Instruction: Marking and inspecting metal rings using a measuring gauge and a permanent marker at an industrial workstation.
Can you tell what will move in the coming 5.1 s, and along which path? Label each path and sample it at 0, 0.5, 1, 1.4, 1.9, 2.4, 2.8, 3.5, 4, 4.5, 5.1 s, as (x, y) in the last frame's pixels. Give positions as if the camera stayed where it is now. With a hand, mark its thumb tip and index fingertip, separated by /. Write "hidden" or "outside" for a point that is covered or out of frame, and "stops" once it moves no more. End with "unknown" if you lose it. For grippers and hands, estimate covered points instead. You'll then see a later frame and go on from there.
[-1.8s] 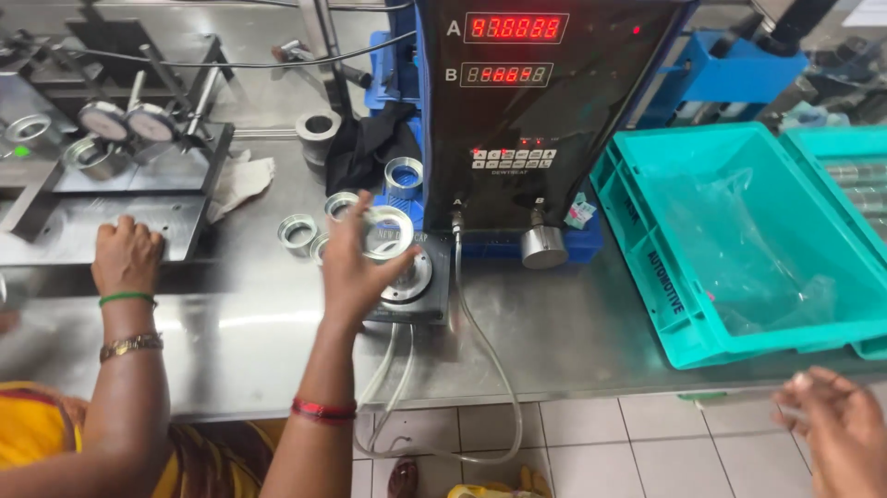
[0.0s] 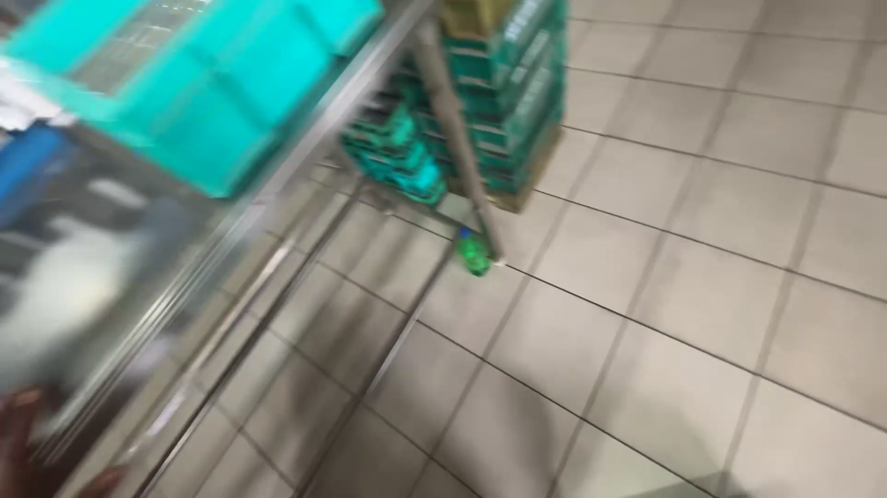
teal plastic crate: (194, 69) (194, 69) (205, 32) (98, 131) (124, 137) (161, 85) (157, 65) stops
left hand: (163, 452)/(94, 388) (159, 445)/(108, 375) (27, 460)/(4, 384) outside outside (26, 152)/outside (60, 124)/(42, 104) (59, 124)/(86, 118) (44, 118)/(68, 123) (28, 112)/(63, 128) (92, 122)/(91, 131)

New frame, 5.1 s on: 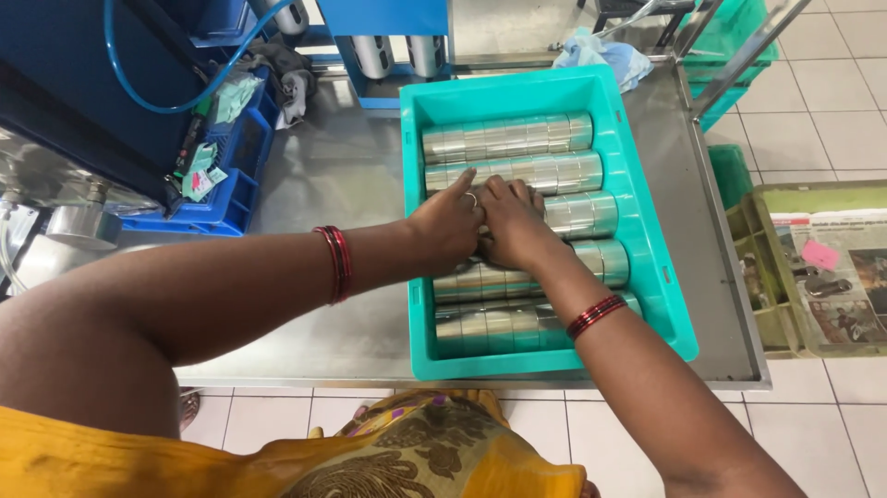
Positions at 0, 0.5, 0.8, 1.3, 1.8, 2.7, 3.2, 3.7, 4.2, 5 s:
shiny metal ring: hidden hidden hidden hidden hidden hidden (494, 209) (498, 211) (364, 189) (275, 276)
left hand: (460, 258)/(454, 243) (423, 225)/(429, 213) (431, 225)/(438, 201) (438, 238)/(449, 189) (446, 225)/(447, 197) (450, 225)/(451, 198) (473, 224)/(479, 204) (478, 194)/(483, 178) (347, 161)/(338, 125) (259, 298)/(248, 273)
right hand: (477, 244)/(474, 194) (468, 250)/(468, 198) (466, 249)/(454, 200) (461, 245)/(465, 203) (460, 238)/(463, 190) (466, 231)/(454, 181) (480, 223)/(492, 180) (546, 210)/(538, 194) (474, 248)/(475, 207) (466, 197)/(482, 167)

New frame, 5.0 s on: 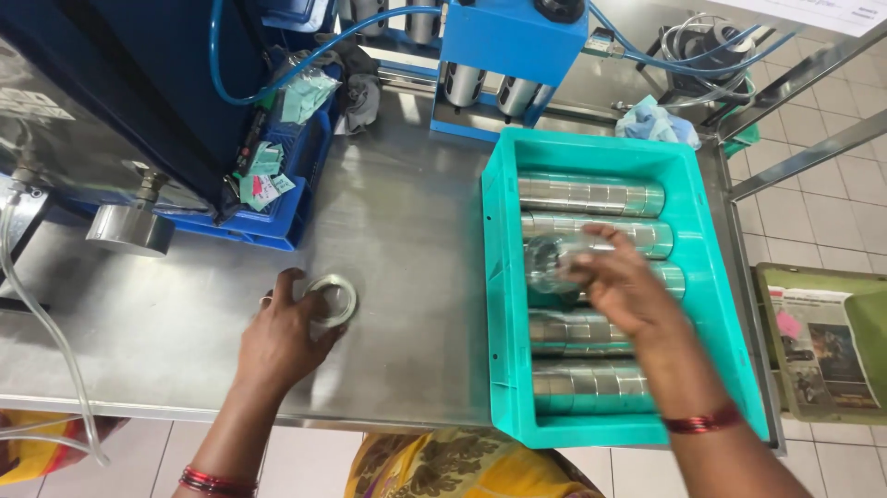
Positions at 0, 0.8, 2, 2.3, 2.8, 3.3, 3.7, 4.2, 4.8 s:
shiny metal ring: (330, 300) (293, 300) (281, 297) stops
shiny metal ring: (554, 263) (336, 268) stops
shiny metal ring: hidden hidden (583, 272) (434, 288) (375, 317) (346, 314) (338, 319) stops
shiny metal ring: hidden hidden (614, 276) (453, 311) (383, 335) (370, 341) (432, 368) (408, 364) (408, 364)
shiny metal ring: hidden hidden hidden (622, 276) (596, 241) (426, 277) (426, 277) (435, 273) (379, 301)
shiny metal ring: hidden hidden hidden hidden (626, 290) (626, 290) (629, 286) (627, 279) (601, 259)
shiny metal ring: hidden hidden hidden hidden (660, 292) (660, 292) (652, 280) (643, 266) (633, 250)
left hand: (336, 333)/(325, 302) (297, 332)/(285, 302) (604, 260)/(595, 236) (458, 302)/(450, 263) (368, 330)/(368, 298) (354, 337)/(357, 309) (417, 362)/(433, 338) (436, 303)/(433, 290) (406, 288)/(411, 246)
right hand: (580, 261)/(586, 228) (407, 260)/(385, 230) (675, 298)/(688, 268) (612, 284)/(650, 255) (608, 258)/(591, 219) (479, 277)/(458, 250) (630, 292)/(666, 264) (615, 289)/(635, 260) (614, 267)/(630, 227)

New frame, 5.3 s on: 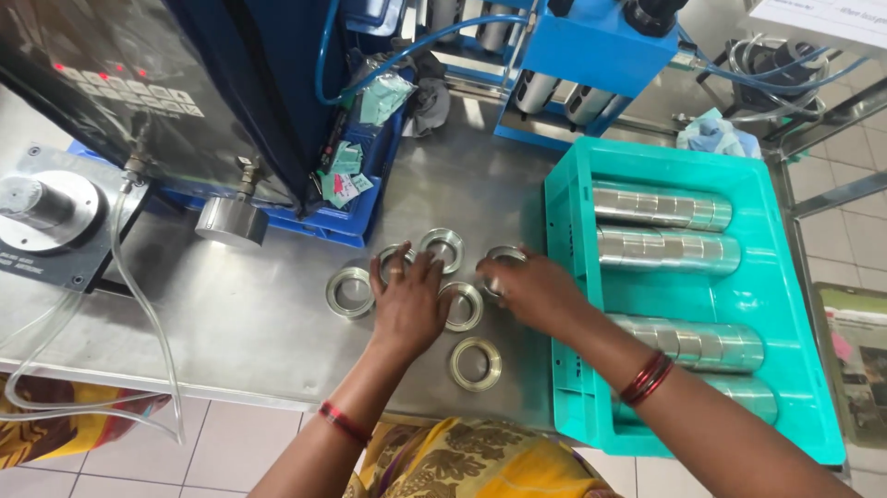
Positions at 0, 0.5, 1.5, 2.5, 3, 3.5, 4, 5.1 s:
shiny metal ring: (441, 250) (463, 235) (456, 239) stops
shiny metal ring: (407, 318) (407, 318) (407, 318) (407, 318) (411, 320) (345, 335) (321, 345) (175, 342)
shiny metal ring: (500, 268) (492, 269) (501, 264) (514, 266) (526, 259) stops
shiny metal ring: (518, 260) (514, 310) (486, 310) stops
shiny metal ring: hidden hidden (631, 288) (671, 318) (506, 365) (413, 354) (393, 344) (393, 344)
shiny metal ring: hidden hidden (673, 288) (709, 318) (545, 357) (434, 342) (401, 314) (385, 358)
left hand: (452, 294)/(441, 259) (455, 230)/(451, 232) (524, 277)/(499, 269) (515, 307)/(511, 299) (428, 324)/(426, 317) (325, 348)/(320, 316) (253, 360)/(273, 335) (120, 324)/(162, 298)
right hand: (504, 298)/(484, 268) (511, 337)/(493, 303) (657, 297)/(705, 252) (715, 330)/(736, 287) (525, 415)/(535, 356) (402, 395)/(388, 369) (368, 343)/(378, 319) (103, 368)/(147, 281)

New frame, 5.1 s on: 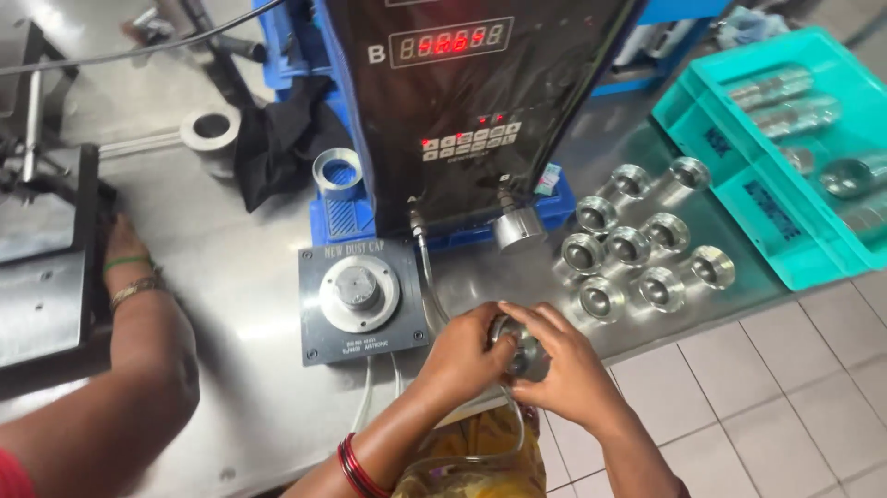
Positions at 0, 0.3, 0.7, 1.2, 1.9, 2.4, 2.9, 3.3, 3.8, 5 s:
shiny metal ring: (514, 346) (529, 256) (528, 247) (525, 238) (520, 237) (523, 237) (498, 303) (369, 290) (355, 284) (361, 291)
shiny metal ring: (600, 297) (600, 297) (600, 297) (600, 297) (600, 297) (600, 297) (600, 297) (600, 297) (600, 297) (528, 243)
left hand: (512, 333)/(506, 308) (464, 340)/(453, 294) (431, 351)/(441, 333) (389, 339)/(391, 323) (306, 308)/(317, 289) (295, 313)/(308, 294) (266, 326)/(274, 305) (251, 354)/(260, 334) (285, 378)/(280, 360) (260, 351)/(254, 340)
right hand: (511, 376)/(514, 290) (500, 279)/(551, 249) (500, 262)/(553, 244) (549, 240)/(526, 248) (503, 256)/(542, 223) (515, 243)/(557, 218) (475, 331)/(503, 268) (340, 334)/(365, 254) (337, 318)/(364, 248) (500, 268)/(551, 247)

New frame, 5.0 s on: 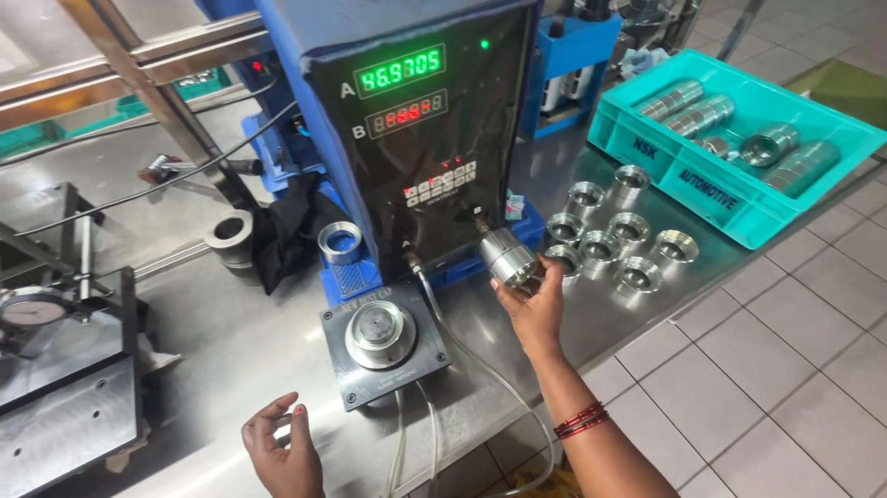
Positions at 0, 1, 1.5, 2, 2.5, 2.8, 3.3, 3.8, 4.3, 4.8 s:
shiny metal ring: (563, 261) (563, 261) (563, 261) (563, 261) (563, 261) (563, 261) (563, 261) (563, 261) (564, 265) (535, 281)
shiny metal ring: (377, 329) (377, 329) (377, 329) (377, 329) (377, 329) (381, 326) (373, 324) (246, 333) (263, 374) (263, 374)
shiny metal ring: (516, 266) (515, 255) (509, 250) (509, 256) (508, 255) (510, 257) (533, 288) (380, 322) (380, 332) (380, 332)
left hand: (301, 408)/(294, 399) (338, 357)/(333, 346) (521, 277)/(478, 227) (482, 302)/(459, 245) (364, 344)/(333, 318) (386, 346)/(350, 294) (406, 350)/(353, 284) (298, 333)/(234, 308) (296, 356)/(265, 337) (313, 317)/(296, 301)
right hand: (493, 283)/(531, 256) (496, 268)/(533, 238) (550, 224)/(509, 229) (504, 285)/(524, 245) (505, 268)/(536, 238) (537, 244)/(529, 257) (516, 289)/(528, 278) (359, 357)/(363, 296) (533, 288)/(544, 264) (521, 292)/(552, 268)

